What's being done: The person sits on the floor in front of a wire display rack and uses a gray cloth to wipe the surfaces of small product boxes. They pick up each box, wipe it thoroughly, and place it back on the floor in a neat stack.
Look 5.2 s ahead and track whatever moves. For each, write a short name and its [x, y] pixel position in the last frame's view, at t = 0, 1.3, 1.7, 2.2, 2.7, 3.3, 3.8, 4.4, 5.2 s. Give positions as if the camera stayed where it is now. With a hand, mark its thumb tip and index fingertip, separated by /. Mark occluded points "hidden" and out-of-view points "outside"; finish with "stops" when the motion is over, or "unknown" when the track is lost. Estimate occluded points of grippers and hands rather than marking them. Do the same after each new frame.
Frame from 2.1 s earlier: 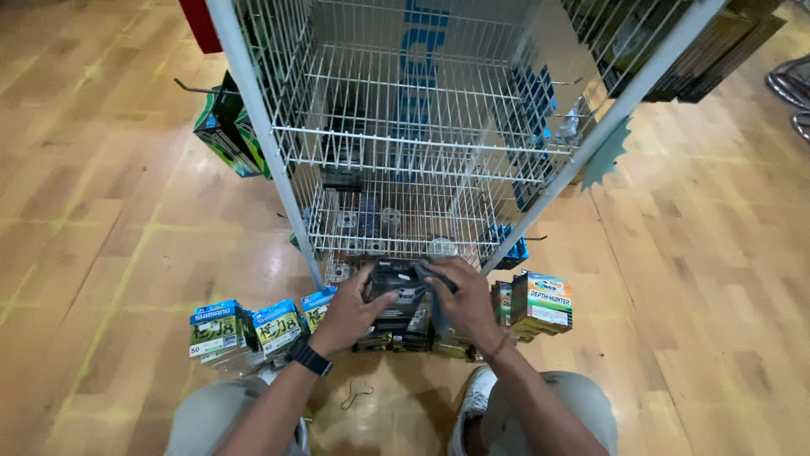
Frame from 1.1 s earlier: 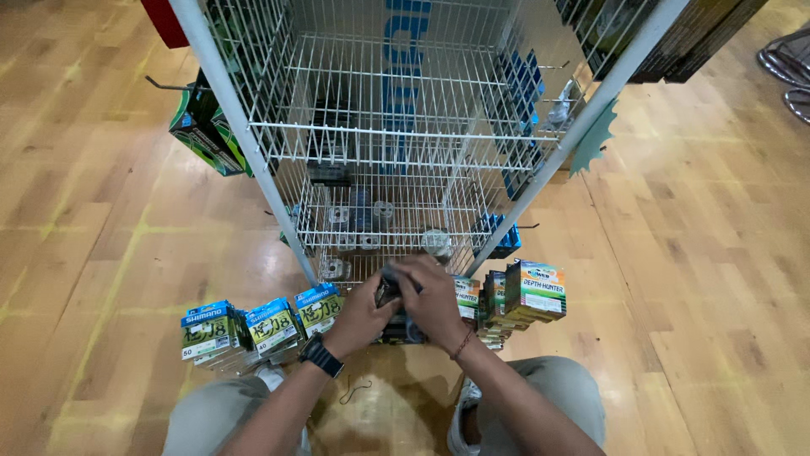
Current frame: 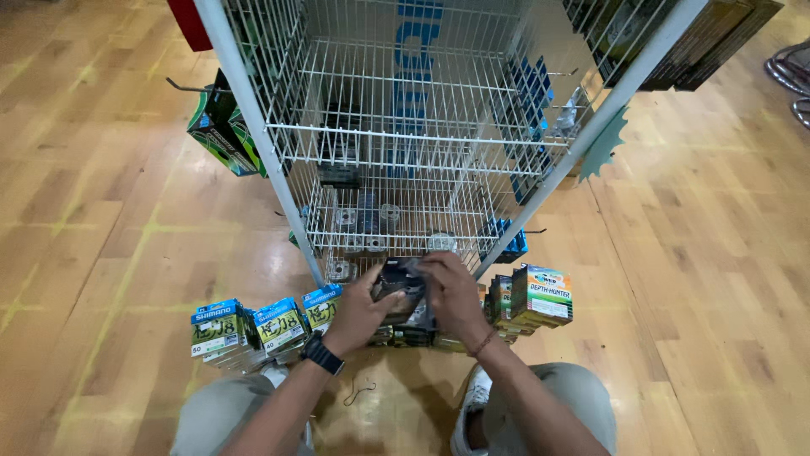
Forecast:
black fishing line box: [400, 286] [391, 286] [393, 281] [439, 265] [427, 290] [431, 279] [438, 277] [437, 275] [440, 266]
gray cloth: [420, 291] [441, 273] [414, 274] [374, 275] [404, 288] [418, 331] [426, 339] [420, 337] [380, 314]
left hand: [402, 296]/[393, 265] [380, 283]/[373, 257] [388, 265]/[367, 250] [360, 256]/[344, 228] [404, 246]/[403, 240] [409, 289]/[413, 290] [420, 297]/[427, 299] [410, 296]/[419, 298] [369, 286]/[379, 265]
right hand: [425, 264]/[416, 260] [444, 255]/[440, 245] [434, 254]/[417, 244] [462, 228]/[437, 239] [429, 254]/[412, 263] [439, 257]/[431, 271] [450, 260]/[432, 260] [446, 256]/[439, 270] [460, 244]/[453, 242]

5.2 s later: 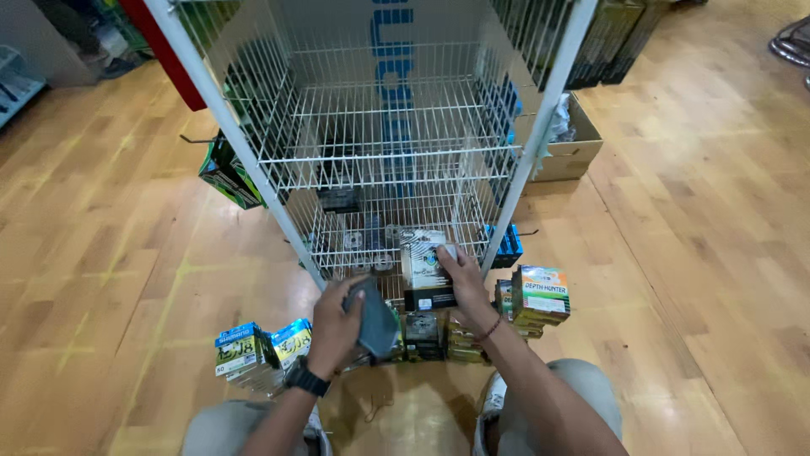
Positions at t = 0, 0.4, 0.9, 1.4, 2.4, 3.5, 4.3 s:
black fishing line box: [427, 270] [400, 280] [409, 285] [406, 283] [414, 298] [410, 293] [413, 289]
gray cloth: [373, 318] [392, 318] [394, 297] [403, 279] [395, 317] [389, 323] [405, 333]
left hand: [361, 293]/[369, 274] [394, 285]/[388, 270] [404, 289]/[409, 277] [408, 285]/[414, 278] [386, 267]/[391, 253] [382, 271]/[389, 261] [394, 290]/[398, 280]
right hand: [441, 247]/[439, 247] [404, 269]/[413, 245] [425, 263]/[404, 273] [429, 273]/[414, 280] [412, 276]/[405, 258] [423, 267]/[404, 270] [417, 258]/[399, 260]

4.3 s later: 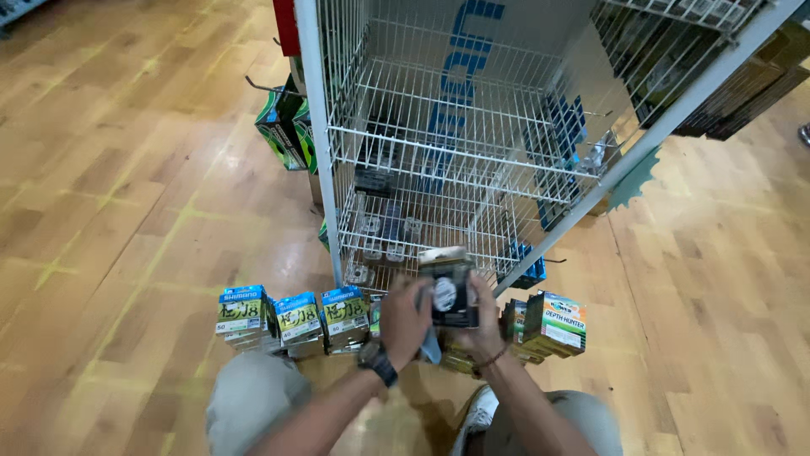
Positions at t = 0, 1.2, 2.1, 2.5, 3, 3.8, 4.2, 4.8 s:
black fishing line box: [449, 294] [444, 284] [450, 282] [443, 285] [462, 274] [395, 269] [392, 265] [430, 281]
gray cloth: [429, 336] [444, 352] [431, 331] [434, 325] [413, 344] [421, 320] [411, 321] [449, 312]
left hand: [427, 290]/[432, 281] [455, 305]/[462, 301] [439, 314]/[445, 309] [441, 305]/[451, 298] [417, 302]/[429, 293] [380, 257]/[407, 264] [379, 256]/[389, 251] [400, 277]/[393, 251]
right hand: [461, 264]/[441, 261] [473, 276]/[466, 298] [474, 265]/[458, 275] [466, 269]/[447, 266] [491, 259]/[471, 249] [431, 281]/[427, 292] [424, 294]/[417, 286] [451, 285]/[442, 263]

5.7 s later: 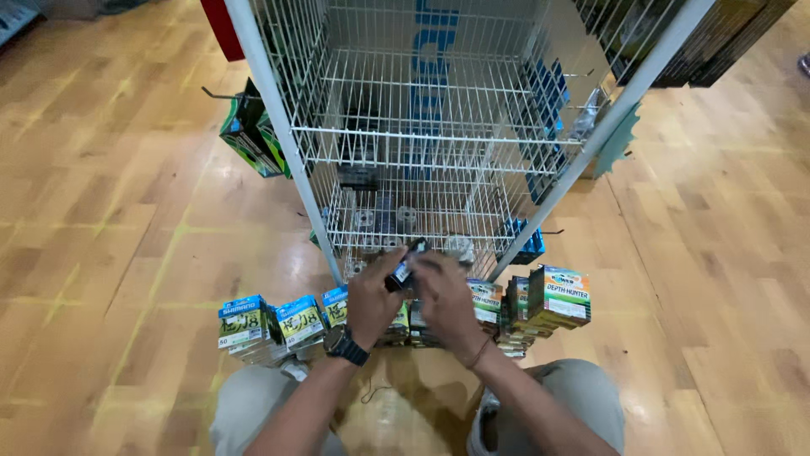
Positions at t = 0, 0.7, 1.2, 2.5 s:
black fishing line box: [404, 269] [405, 271] [409, 269] [385, 313]
gray cloth: [415, 266] [425, 256] [422, 268] [393, 312]
left hand: [405, 271]/[405, 240] [408, 276]/[409, 250] [409, 276]/[412, 251] [380, 242]/[385, 282]
right hand: [415, 273]/[405, 260] [432, 266]/[413, 255] [413, 282]/[396, 279] [395, 300]/[391, 289]

